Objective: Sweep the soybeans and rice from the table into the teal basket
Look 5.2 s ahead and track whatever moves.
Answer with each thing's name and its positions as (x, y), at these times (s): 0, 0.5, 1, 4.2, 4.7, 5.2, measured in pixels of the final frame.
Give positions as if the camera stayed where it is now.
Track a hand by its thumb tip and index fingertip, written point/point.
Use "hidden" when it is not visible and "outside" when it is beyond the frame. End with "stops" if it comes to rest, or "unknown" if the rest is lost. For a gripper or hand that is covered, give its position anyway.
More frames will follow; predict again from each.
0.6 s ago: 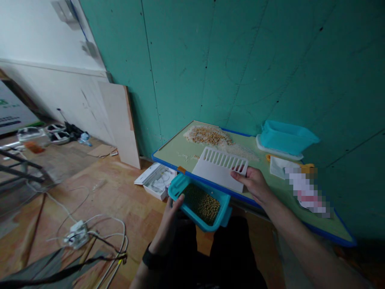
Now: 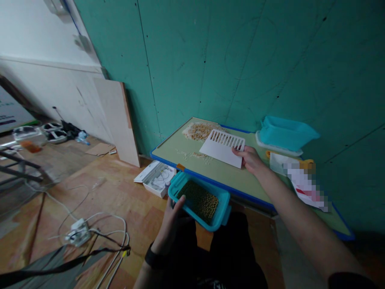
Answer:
teal plastic basket: (199, 200) (199, 201) (199, 200) hidden (198, 198) (187, 195)
white slotted plastic scraper: (223, 148) (222, 149) (220, 151) (218, 163) (228, 156) (212, 148)
right hand: (229, 151)/(232, 149) (229, 151)/(231, 150) (228, 153)/(229, 151) (228, 166)/(227, 166) (235, 160)/(235, 158) (216, 150)/(219, 150)

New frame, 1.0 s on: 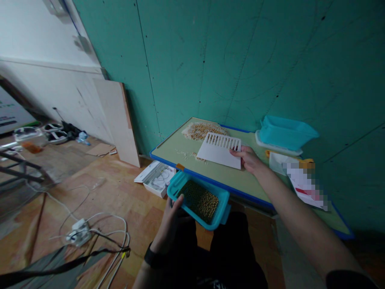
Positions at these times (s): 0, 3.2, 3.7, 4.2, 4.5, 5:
teal plastic basket: (199, 200) hidden (198, 198) (187, 194) (181, 192) (179, 191)
white slotted plastic scraper: (220, 150) (217, 162) (228, 155) (211, 148) (208, 149) (205, 150)
right hand: (228, 152)/(228, 150) (227, 166)/(227, 165) (234, 160)/(235, 158) (215, 149)/(218, 149) (213, 151)/(216, 150) (211, 152)/(213, 152)

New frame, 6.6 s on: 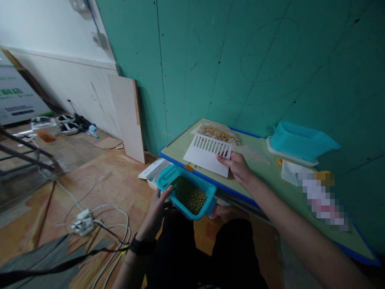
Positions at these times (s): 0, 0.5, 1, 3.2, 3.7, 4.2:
teal plastic basket: (187, 192) (187, 190) (191, 195) hidden hidden (215, 179)
white slotted plastic scraper: (208, 154) (207, 159) (206, 157) (209, 157) (261, 139) (269, 143)
right hand: (216, 157)/(217, 156) (214, 161)/(216, 161) (211, 166)/(210, 165) (231, 168)/(218, 158) (268, 148)/(264, 147) (275, 150)/(274, 152)

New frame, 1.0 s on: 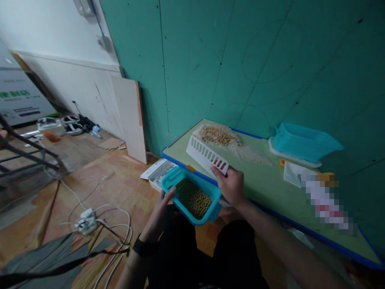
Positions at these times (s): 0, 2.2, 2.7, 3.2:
teal plastic basket: (192, 195) hidden hidden (216, 180)
white slotted plastic scraper: (207, 157) (211, 158) (263, 140) (271, 144)
right hand: (212, 167)/(211, 166) (232, 169)/(219, 159) (270, 149)/(266, 148) (277, 151)/(276, 153)

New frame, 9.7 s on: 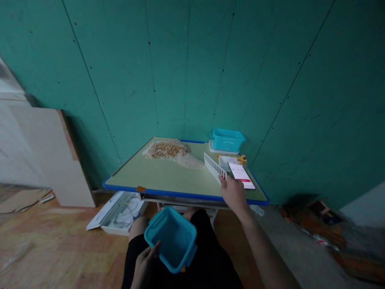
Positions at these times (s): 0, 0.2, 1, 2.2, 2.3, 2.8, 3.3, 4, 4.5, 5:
white slotted plastic scraper: (215, 169) (213, 171) (222, 179) (197, 162) (195, 161) (187, 160) (181, 163) (184, 159) (178, 157) (174, 162)
right hand: (222, 177)/(222, 182) (220, 178)/(220, 182) (230, 186)/(229, 190) (203, 166)/(204, 169) (202, 164)/(202, 166) (195, 163)/(195, 165) (189, 166)/(192, 171) (191, 163)/(193, 165) (186, 160)/(187, 163) (182, 163)/(184, 167)

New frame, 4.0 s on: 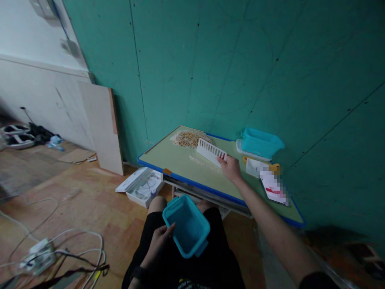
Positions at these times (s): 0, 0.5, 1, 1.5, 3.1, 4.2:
teal plastic basket: (186, 226) (186, 226) (186, 226) (186, 226) (192, 204) (188, 201)
white slotted plastic scraper: (211, 153) (205, 149) (201, 152) (201, 156) (236, 173) (227, 176)
left hand: (176, 223)/(170, 236) (175, 223)/(170, 236) (175, 223)/(169, 236) (175, 224)/(170, 236) (182, 204)/(183, 220) (177, 202)/(179, 216)
right hand: (218, 157)/(219, 161) (213, 154)/(213, 157) (209, 156)/(210, 160) (211, 160)/(210, 162) (245, 174)/(250, 169) (237, 175)/(241, 170)

